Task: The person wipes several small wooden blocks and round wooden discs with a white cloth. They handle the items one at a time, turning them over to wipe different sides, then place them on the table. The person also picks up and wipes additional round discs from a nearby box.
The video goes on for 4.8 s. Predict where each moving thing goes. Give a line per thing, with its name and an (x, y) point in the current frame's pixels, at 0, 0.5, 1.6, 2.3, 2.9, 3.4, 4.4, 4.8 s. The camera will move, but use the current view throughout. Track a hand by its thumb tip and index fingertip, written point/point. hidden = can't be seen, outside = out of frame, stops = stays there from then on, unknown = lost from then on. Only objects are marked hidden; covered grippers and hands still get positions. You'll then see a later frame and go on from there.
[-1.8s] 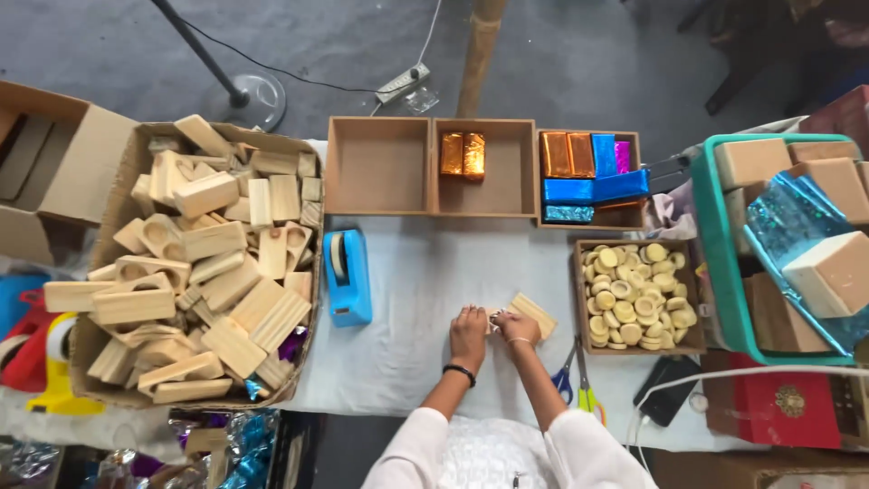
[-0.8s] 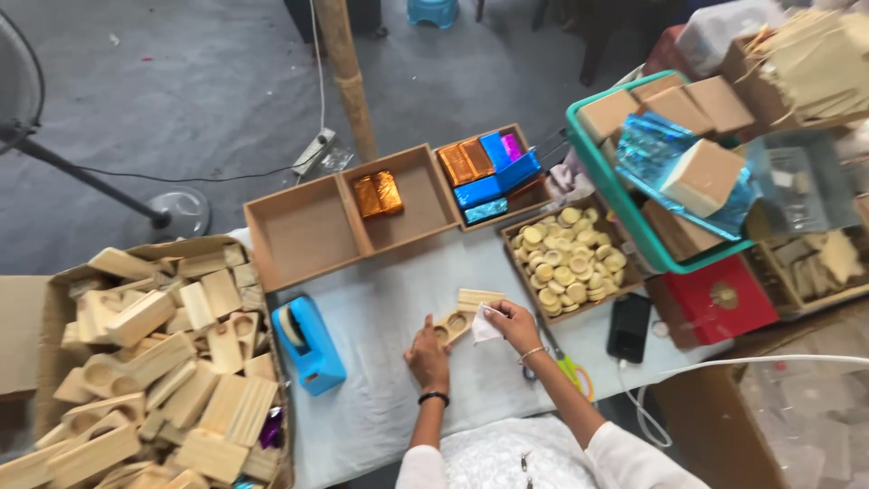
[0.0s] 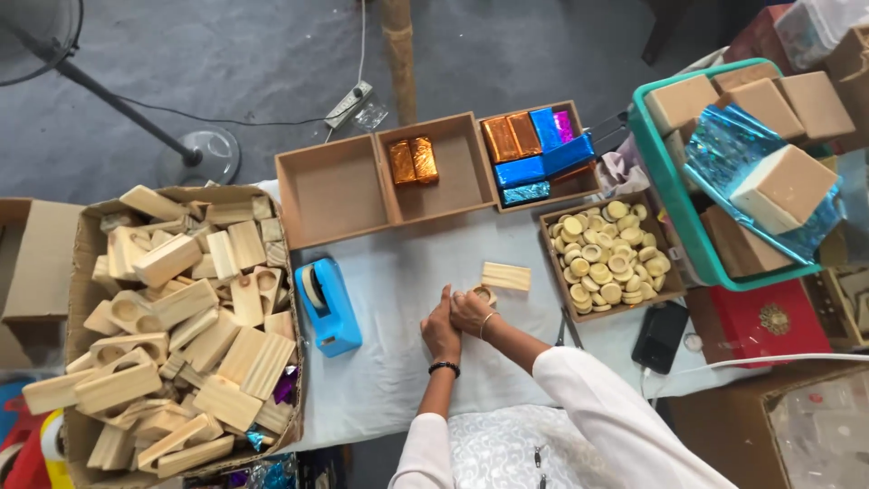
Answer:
white cloth: hidden hidden (496, 273) (545, 291) (502, 286) (526, 257) (512, 307) (564, 297)
wooden block with round hollows: (481, 297) (486, 297) (478, 294) (498, 310) (484, 308) (472, 307) (503, 332) (516, 344)
left hand: (455, 310)/(448, 283) (459, 310)/(446, 293) (472, 311)/(462, 291) (507, 323)/(487, 283) (506, 313)/(496, 276) (487, 322)/(464, 288) (500, 357)/(487, 296) (509, 369)/(505, 308)
right hand: (459, 314)/(461, 307) (453, 299)/(461, 297) (501, 275)/(502, 285) (540, 277)/(526, 260) (510, 291)/(503, 259) (532, 255)/(528, 229) (507, 330)/(496, 298) (537, 327)/(507, 313)

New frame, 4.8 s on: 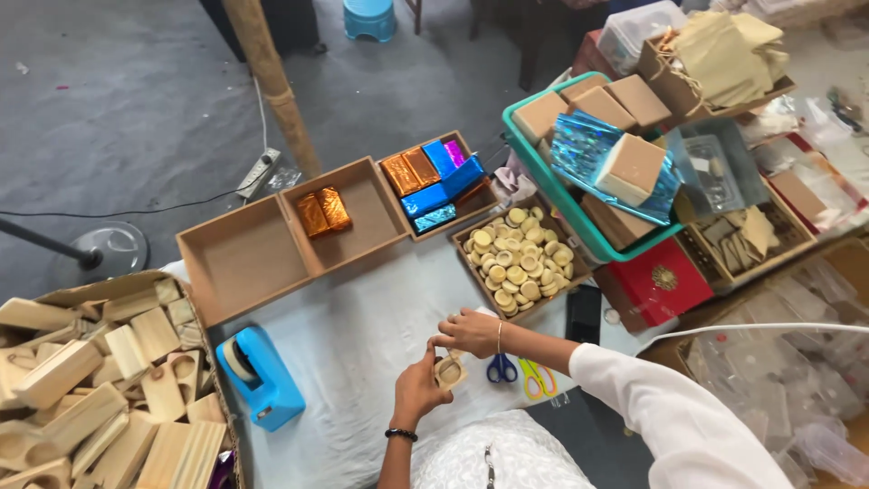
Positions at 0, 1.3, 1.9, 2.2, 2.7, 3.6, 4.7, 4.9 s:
white cloth: (485, 314) hidden (463, 337) hidden hidden hidden hidden hidden
wooden block with round hollows: (449, 371) (415, 371) hidden hidden hidden hidden hidden hidden
plain striped wooden block: hidden (414, 364) (419, 318) (407, 322) stops
handful of round wooden discs: hidden hidden hidden hidden hidden (507, 246) (492, 246) (466, 239)
left hand: (448, 397)/(433, 338) (433, 368)/(401, 355) (428, 328)/(400, 299) (490, 273)/(477, 247) (519, 267)/(520, 259) (491, 229)/(515, 227) (479, 229)/(474, 232) (441, 225)/(447, 218)
right hand: (467, 348)/(436, 342) (458, 407)/(439, 393) (463, 342)/(461, 324) (462, 345)/(462, 322) (452, 350)/(461, 323) (461, 316)/(467, 293) (460, 335)/(455, 314) (455, 326)/(454, 314)

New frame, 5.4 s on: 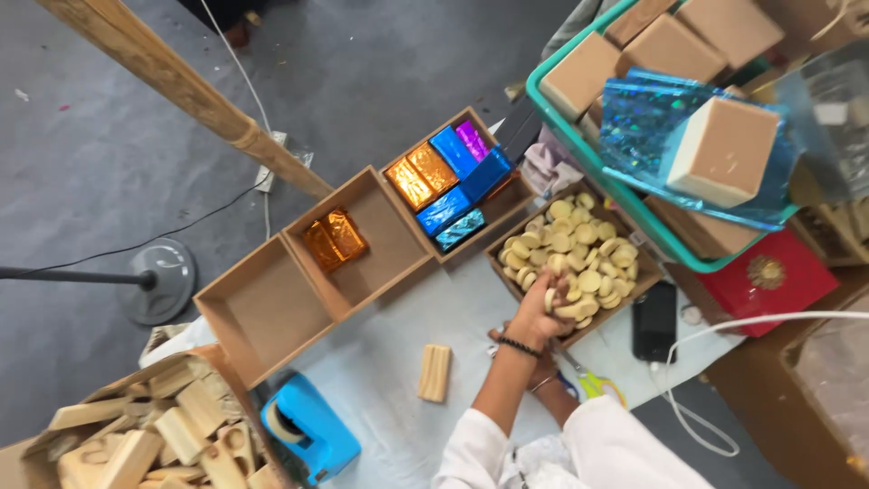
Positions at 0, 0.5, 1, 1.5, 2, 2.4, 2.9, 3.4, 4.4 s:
white cloth: (494, 349) (484, 354) (477, 357) (472, 360) (477, 358) (480, 355) (485, 353) hidden hidden
handful of round wooden discs: (561, 302) (490, 337) (454, 328) (485, 300) hidden hidden hidden hidden hidden
left hand: (550, 266)/(563, 274) (471, 307)/(471, 305) (413, 312)/(437, 274) (461, 292)/(477, 267) (538, 282)/(533, 258) (552, 274)/(544, 255) (581, 287)/(547, 245) (556, 276)/(551, 248) (532, 268)/(533, 251)
right hand: (517, 348)/(512, 339) (479, 342)/(480, 319) (488, 368)/(489, 341) (482, 366)/(481, 339) (484, 360)/(476, 340) (488, 359)/(481, 337) (493, 356)/(492, 332) (493, 359)/(491, 334) (485, 367)/(488, 342)

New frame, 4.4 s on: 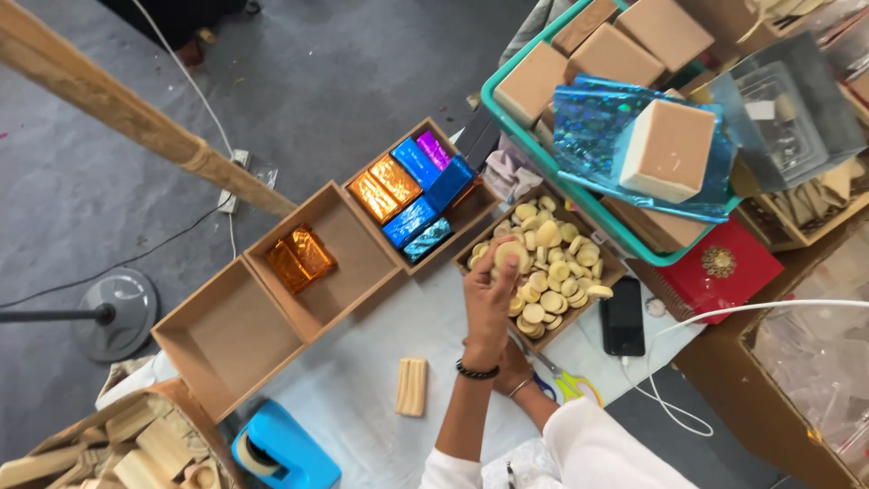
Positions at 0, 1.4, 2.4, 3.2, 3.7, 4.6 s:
round wooden disc: (511, 258) (475, 287) hidden hidden hidden hidden
round wooden disc: (599, 291) (627, 288) hidden hidden hidden hidden
left hand: (513, 257)/(514, 240) (447, 259)/(485, 251) (622, 303)/(636, 294) (548, 272)/(532, 251) (527, 259)/(520, 251) (514, 270)/(539, 296)

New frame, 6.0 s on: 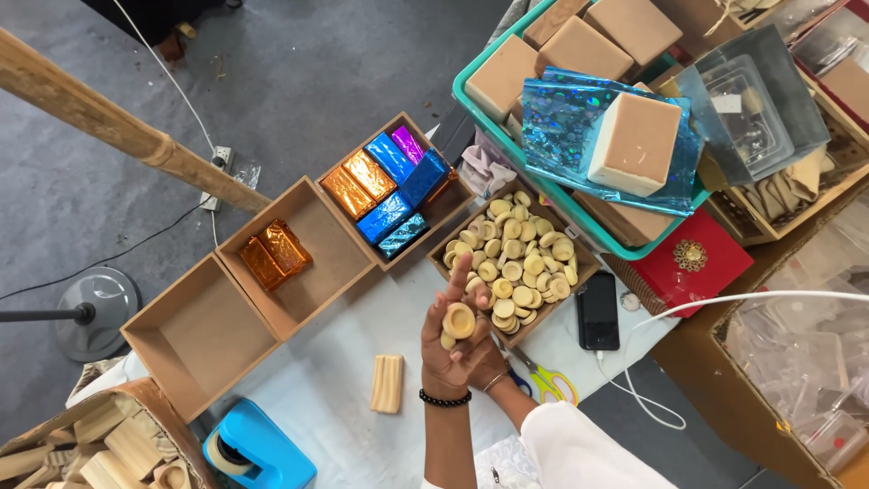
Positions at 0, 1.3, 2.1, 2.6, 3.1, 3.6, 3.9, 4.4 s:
white cloth: hidden (450, 351) (455, 352) (453, 348) (453, 335) (406, 342) (394, 355) (399, 353)
plain striped wooden block: (387, 383) (387, 383) (387, 383) (396, 359) (394, 363) (400, 369) (397, 388) (402, 383)
round wooden disc: (459, 321) hidden (421, 303) stops
round wooden disc: (448, 340) hidden (395, 297) (385, 302) stops
left hand: (436, 296)/(468, 257) (504, 289)/(503, 288) (402, 302)/(394, 293) (417, 373)/(380, 347) (411, 385)/(373, 361) (397, 385)/(384, 368) (402, 384)/(395, 375) (401, 373)/(390, 356)
right hand: (445, 345)/(448, 321) (451, 358)/(446, 332) (458, 357)/(451, 335) (455, 353)/(447, 334) (457, 341)/(449, 325) (412, 342)/(402, 318) (418, 357)/(399, 343) (415, 366)/(397, 335)

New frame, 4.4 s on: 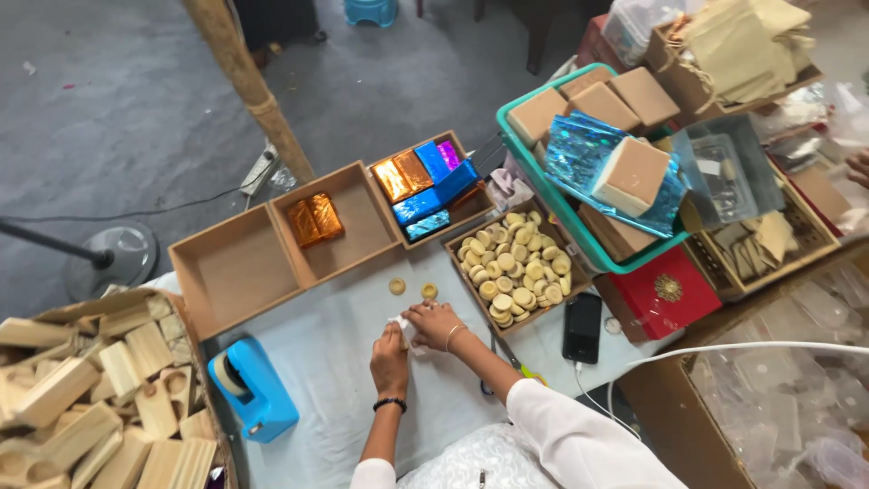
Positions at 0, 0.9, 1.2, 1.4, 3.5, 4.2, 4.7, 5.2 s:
white cloth: (402, 329) (450, 315) (459, 316) (397, 335) (391, 324) (405, 315) (403, 310) (385, 327)
plain striped wooden block: (405, 348) (410, 344) (416, 345) (429, 328) (413, 316) (406, 330) stops
right hand: (414, 344)/(404, 312) (410, 329)/(405, 312) (416, 323)/(414, 298) (408, 351)/(395, 327) (425, 355)/(386, 332) (421, 355)/(398, 325) (422, 352)/(399, 318) (409, 352)/(384, 330)

